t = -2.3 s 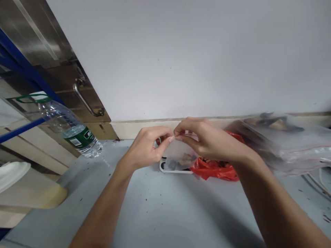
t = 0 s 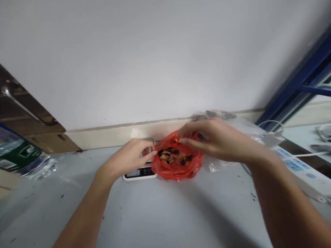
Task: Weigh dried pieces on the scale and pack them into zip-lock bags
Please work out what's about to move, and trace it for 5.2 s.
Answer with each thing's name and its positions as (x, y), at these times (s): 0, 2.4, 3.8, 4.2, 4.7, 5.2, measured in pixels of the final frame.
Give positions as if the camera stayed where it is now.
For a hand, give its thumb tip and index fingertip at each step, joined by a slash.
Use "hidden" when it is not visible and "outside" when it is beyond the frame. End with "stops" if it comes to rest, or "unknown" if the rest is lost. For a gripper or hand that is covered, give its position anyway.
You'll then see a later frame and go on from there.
clear zip-lock bag: (230, 123) (212, 122) (137, 146) (133, 147) (133, 149) (135, 147)
left hand: (155, 151)/(150, 161) (150, 165)/(157, 159) (147, 150)/(141, 155) (146, 152)/(146, 162) (141, 154)/(143, 162) (141, 157)/(145, 158)
right hand: (182, 140)/(178, 145) (211, 108)/(205, 109) (141, 153)/(161, 151) (135, 152)/(154, 153) (144, 152)/(149, 156) (144, 154)/(145, 159)

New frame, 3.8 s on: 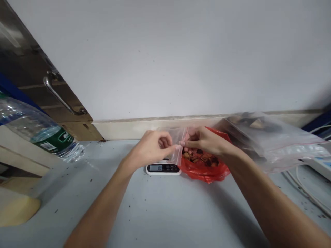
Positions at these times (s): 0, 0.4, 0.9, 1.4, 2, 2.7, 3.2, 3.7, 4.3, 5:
clear zip-lock bag: (173, 141) (171, 142) (169, 143) (169, 141) (176, 141) (198, 134) (219, 128) (220, 124) (139, 132) (127, 161)
left hand: (177, 145)/(169, 150) (177, 148)/(176, 158) (169, 149)/(172, 157) (170, 152)/(174, 154) (172, 139)/(176, 142) (182, 118)/(174, 120) (219, 112)/(222, 113) (217, 106)/(223, 109) (128, 123)/(126, 127) (135, 151)/(140, 149)
right hand: (174, 148)/(192, 149) (168, 147)/(185, 150) (175, 147)/(181, 152) (173, 150)/(175, 155) (178, 140)/(174, 137) (224, 145)/(219, 141) (224, 141)/(221, 133) (216, 144)/(216, 141) (162, 130)/(159, 135) (136, 182)/(132, 185)

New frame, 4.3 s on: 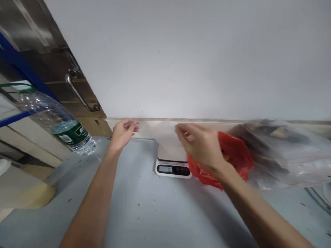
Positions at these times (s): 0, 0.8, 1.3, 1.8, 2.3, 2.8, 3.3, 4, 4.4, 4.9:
clear zip-lock bag: (156, 131) (138, 158) (143, 158) (146, 156) stops
clear zip-lock bag: (292, 143) (292, 143) (292, 143) (279, 146) (270, 148) (263, 149) (227, 149) (189, 150) (188, 148) (189, 151)
left hand: (142, 121)/(139, 125) (144, 149)/(149, 148) (146, 144)/(150, 143) (209, 150)/(213, 150) (210, 142)/(208, 137) (208, 143)/(207, 143) (203, 123)/(194, 124) (192, 150)/(190, 155) (190, 149)/(190, 155) (188, 155)/(192, 160)
right hand: (177, 130)/(174, 135) (145, 180)/(141, 182) (164, 176)/(162, 181) unknown

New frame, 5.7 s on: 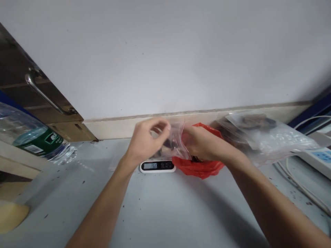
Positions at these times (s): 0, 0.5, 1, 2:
clear zip-lock bag: (172, 141) (191, 126) (203, 126) (115, 160)
left hand: (166, 127)/(169, 130) (172, 118)/(165, 115) (192, 118)/(195, 115) (118, 160)/(108, 157)
right hand: (177, 146)/(171, 137) (216, 144)/(209, 145) (212, 143)/(211, 140) (118, 170)/(120, 173)

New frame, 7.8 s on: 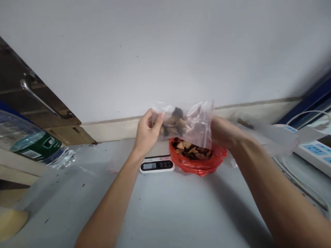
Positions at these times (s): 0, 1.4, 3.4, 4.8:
clear zip-lock bag: (185, 124) (163, 142) (235, 120) (113, 161)
left hand: (168, 113)/(162, 122) (164, 142)/(166, 147) (193, 116)/(195, 113) (130, 153)/(128, 151)
right hand: (188, 112)/(183, 124) (173, 138)/(172, 142) unknown

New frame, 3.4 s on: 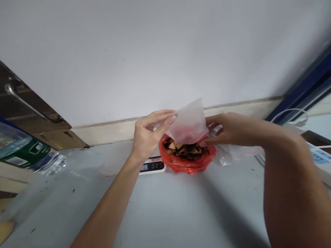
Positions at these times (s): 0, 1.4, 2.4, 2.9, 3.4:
clear zip-lock bag: (188, 124) (103, 165) (108, 161) stops
clear zip-lock bag: (235, 134) (235, 134) (235, 134) (244, 116) (159, 136)
left hand: (176, 118)/(178, 115) (122, 156)/(120, 154) (175, 137)/(176, 139) (188, 135)/(187, 120) (150, 122)/(141, 107)

